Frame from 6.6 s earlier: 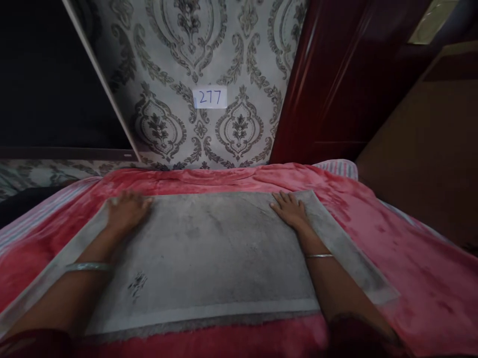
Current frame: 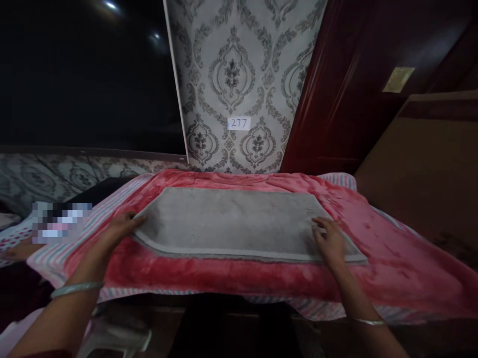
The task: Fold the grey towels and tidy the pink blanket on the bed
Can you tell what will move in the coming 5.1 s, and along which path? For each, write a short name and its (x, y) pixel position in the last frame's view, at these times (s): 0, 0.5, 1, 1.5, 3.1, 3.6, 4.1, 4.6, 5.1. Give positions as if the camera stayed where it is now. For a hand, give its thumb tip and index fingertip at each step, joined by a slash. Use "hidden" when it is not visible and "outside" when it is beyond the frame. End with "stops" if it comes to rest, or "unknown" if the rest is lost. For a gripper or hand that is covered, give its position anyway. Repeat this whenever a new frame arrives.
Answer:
grey towel: (240, 222) (258, 220) (257, 220) (262, 218) (260, 221) (260, 221) (259, 221) (256, 222) (263, 221)
right hand: (314, 227)/(311, 220) (256, 210)/(254, 211) (236, 202)/(240, 197) (251, 201)/(247, 190) (261, 224)/(262, 209) (263, 225)/(262, 213) (262, 224)/(260, 212) (262, 223)/(258, 214) (242, 213)/(239, 203)

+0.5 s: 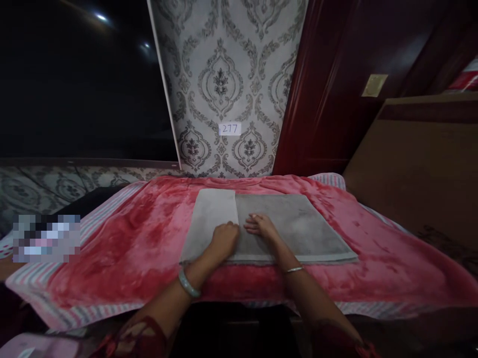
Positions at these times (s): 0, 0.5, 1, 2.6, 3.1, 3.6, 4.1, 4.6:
left hand: (232, 232)/(234, 232) (222, 245)/(232, 238) (240, 245)/(248, 239) (224, 242)/(223, 226) (225, 244)/(224, 228) (206, 226)/(206, 219) (202, 224)/(202, 214) (241, 241)/(243, 223)
right hand: (249, 214)/(248, 215) (230, 207)/(233, 202) (245, 206)/(240, 195) (255, 228)/(256, 213) (257, 229)/(255, 216) (256, 228)/(254, 217) (256, 227)/(252, 218) (236, 218)/(233, 208)

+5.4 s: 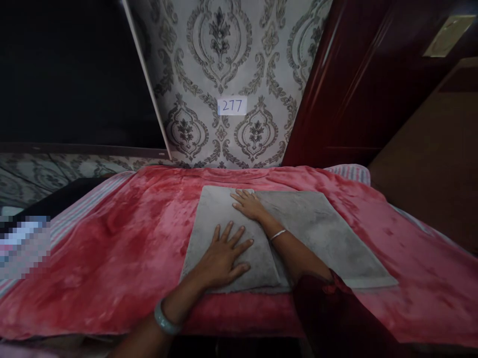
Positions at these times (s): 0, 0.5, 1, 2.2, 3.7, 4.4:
left hand: (247, 268)/(254, 242) (252, 308)/(271, 285) (236, 270)/(242, 242) (232, 263)/(240, 241) (281, 271)/(288, 267) (259, 288)/(273, 256)

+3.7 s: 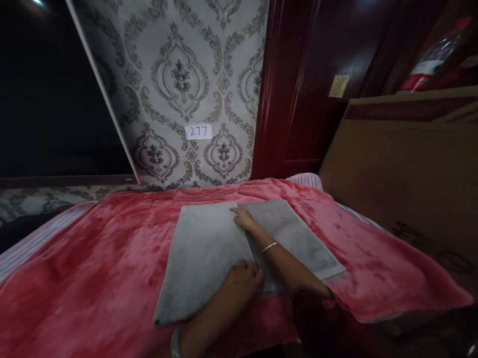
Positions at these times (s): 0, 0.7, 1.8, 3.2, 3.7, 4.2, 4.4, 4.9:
left hand: (253, 282)/(260, 276) (234, 306)/(245, 269) (205, 315)/(212, 275) (200, 298)/(207, 271) (205, 299)/(208, 270) (204, 270)/(209, 257) (223, 238)/(227, 228) (240, 220)/(239, 209)
right hand: (237, 217)/(230, 207) (212, 230)/(210, 218) (182, 224)/(183, 213) (217, 260)/(220, 239) (220, 273)/(222, 250) (238, 272)/(235, 253) (224, 283)/(221, 257) (224, 294)/(220, 263)

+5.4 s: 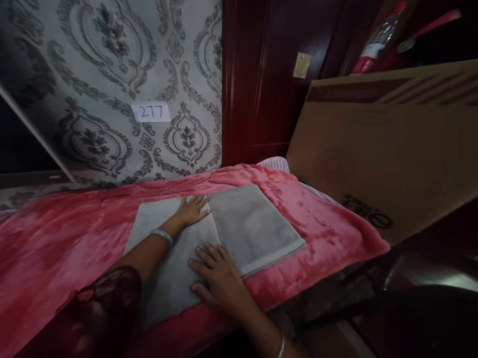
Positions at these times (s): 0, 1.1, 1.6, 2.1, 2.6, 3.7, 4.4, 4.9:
grey towel: (213, 241) (209, 244) (187, 247) (189, 242) (183, 247) (180, 251) (180, 252) (172, 259)
left hand: (209, 212)/(210, 200) (158, 228)/(171, 222) (149, 225)/(162, 216) (159, 229)/(164, 207) (153, 235)/(155, 212) (154, 226)/(151, 210) (153, 216)/(160, 206) (176, 218)/(182, 208)
right hand: (189, 291)/(186, 263) (270, 210)/(273, 216) (161, 287)/(152, 278) (163, 288)/(148, 271) (155, 292)/(139, 280) (146, 309)/(128, 301) (136, 320)/(126, 305) (173, 268)/(168, 244)

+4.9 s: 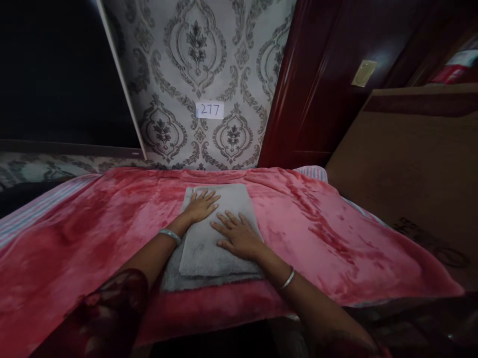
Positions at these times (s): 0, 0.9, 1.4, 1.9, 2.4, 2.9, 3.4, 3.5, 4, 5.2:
left hand: (217, 202)/(221, 195) (220, 215)/(220, 211) (230, 303)/(238, 266) (227, 308)/(237, 267) (226, 302)/(233, 262) (220, 305)/(221, 266) (218, 285)/(221, 264) (221, 292)/(220, 263) (224, 286)/(226, 259) (262, 303)/(264, 263)
right hand: (216, 242)/(212, 222) (227, 284)/(216, 265) (223, 232)/(215, 219) (217, 200)/(215, 191) (212, 203)/(208, 193) (193, 216)/(189, 204) (190, 198)/(190, 190) (189, 198)/(189, 189) (230, 224)/(222, 215) (233, 194)/(234, 186)

